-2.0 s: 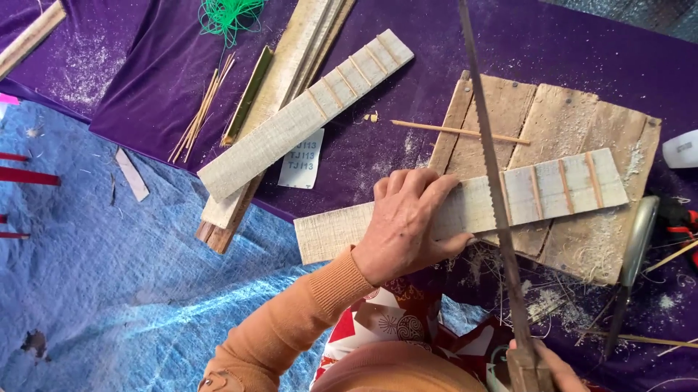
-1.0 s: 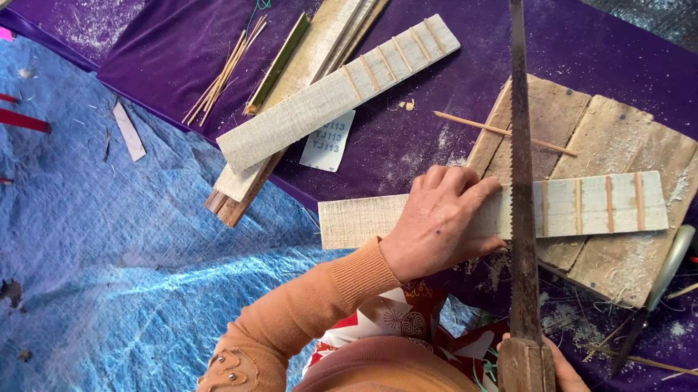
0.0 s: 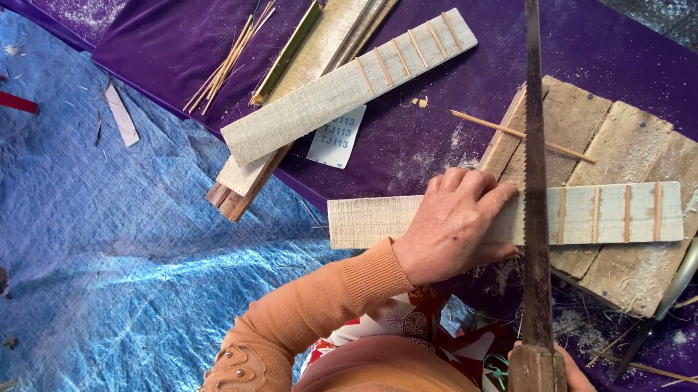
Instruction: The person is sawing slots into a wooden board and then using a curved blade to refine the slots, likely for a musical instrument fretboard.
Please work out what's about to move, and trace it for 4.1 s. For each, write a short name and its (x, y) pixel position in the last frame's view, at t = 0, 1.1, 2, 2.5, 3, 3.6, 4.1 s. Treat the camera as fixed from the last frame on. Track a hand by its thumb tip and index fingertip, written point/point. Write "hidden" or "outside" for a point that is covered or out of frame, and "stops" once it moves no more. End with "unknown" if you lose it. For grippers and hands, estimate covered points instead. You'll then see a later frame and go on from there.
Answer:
hand saw with wooden handle: (537, 230) (536, 224) (533, 220) (536, 205) (536, 201) (536, 191) (537, 174)
right hand: (534, 336)/(518, 342) (543, 330)/(520, 337) (537, 370)/(540, 324) (540, 376)/(544, 316) (538, 370)/(545, 316) (539, 359)/(548, 302) (536, 337)/(547, 282)

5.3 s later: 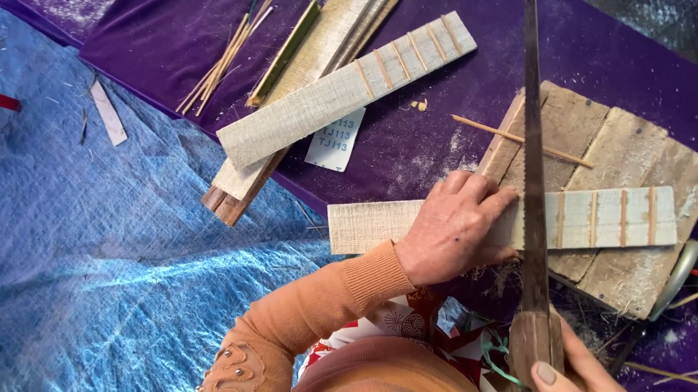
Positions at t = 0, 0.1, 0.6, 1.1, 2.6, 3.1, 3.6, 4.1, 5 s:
hand saw with wooden handle: (534, 200) (532, 193) (532, 179) (533, 171) (567, 209) (537, 213) stops
right hand: (534, 361)/(542, 306) (532, 350)/(545, 299) (535, 337)/(547, 288) (535, 337)/(546, 286) (562, 390)/(536, 334) (547, 390)/(527, 332) (546, 384)/(527, 332) (544, 382)/(523, 332) (546, 379)/(527, 327)

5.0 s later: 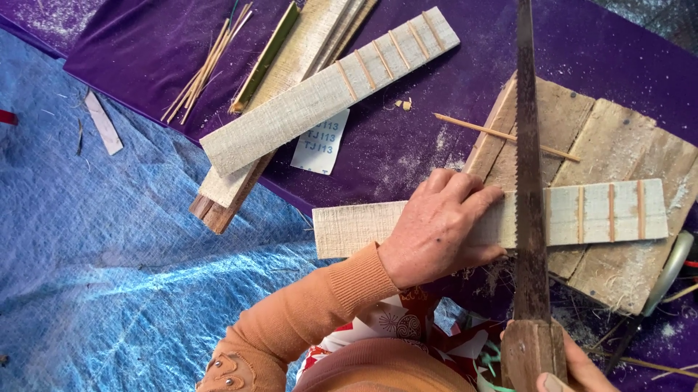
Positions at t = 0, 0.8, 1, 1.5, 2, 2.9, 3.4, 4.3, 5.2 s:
hand saw with wooden handle: (530, 207) (529, 206) (528, 201) (529, 208) (528, 203) (529, 196) (528, 194) (526, 189) (525, 172)
right hand: (541, 377)/(523, 324) (537, 371)/(521, 322) (539, 373)/(537, 320) (535, 364)/(543, 320) (536, 365)/(540, 316) (538, 359)/(533, 312) (543, 354)/(547, 299) (534, 351)/(537, 302) (533, 351)/(537, 296)

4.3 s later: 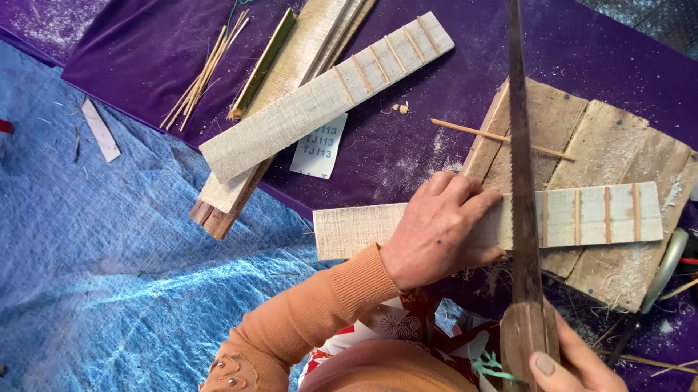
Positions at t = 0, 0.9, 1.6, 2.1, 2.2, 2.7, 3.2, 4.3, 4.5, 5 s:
hand saw with wooden handle: (522, 192) (521, 175) (527, 200) (527, 192) (522, 175) (523, 176) (523, 187) (587, 214) (580, 214) (526, 217)
right hand: (533, 352)/(535, 303) (532, 352)/(535, 297) (533, 342)/(539, 292) (534, 346)/(534, 298) (534, 339)/(538, 295) (534, 340)/(538, 293) (533, 337)/(539, 290) (553, 342)/(519, 345) (547, 338)/(519, 342) outside/(527, 339)

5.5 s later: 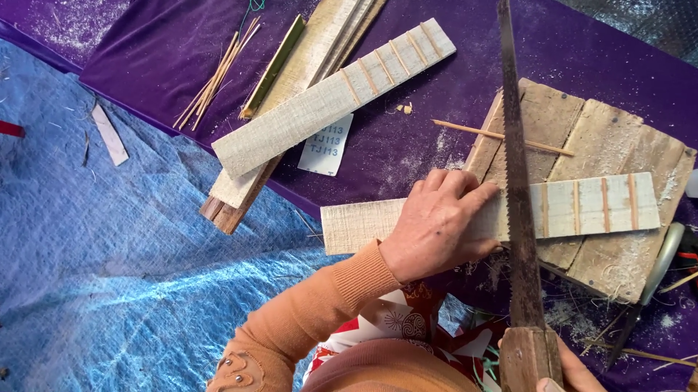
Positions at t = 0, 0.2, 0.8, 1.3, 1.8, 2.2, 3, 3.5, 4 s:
hand saw with wooden handle: (519, 212) (532, 212) (522, 213) (523, 215) (520, 195) (521, 196) (525, 198) (521, 185) (520, 173)
right hand: (541, 377)/(520, 326) (543, 373)/(526, 327) (539, 374)/(520, 327) (541, 373)/(533, 320) (538, 360)/(535, 313) (537, 358)/(534, 312) (535, 352)/(537, 307) (534, 345)/(538, 301) (532, 335)/(540, 290)

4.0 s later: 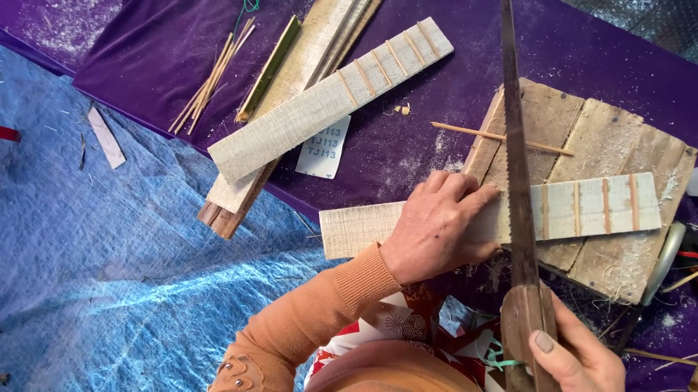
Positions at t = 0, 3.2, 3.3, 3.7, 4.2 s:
pale wooden board with four frets: (490, 218) (502, 236) (511, 241) (522, 265) (508, 248)
left hand: (495, 249)/(494, 191) (472, 243)/(468, 242) (479, 247)/(485, 257) (496, 268)/(497, 285) (505, 262)/(495, 275)

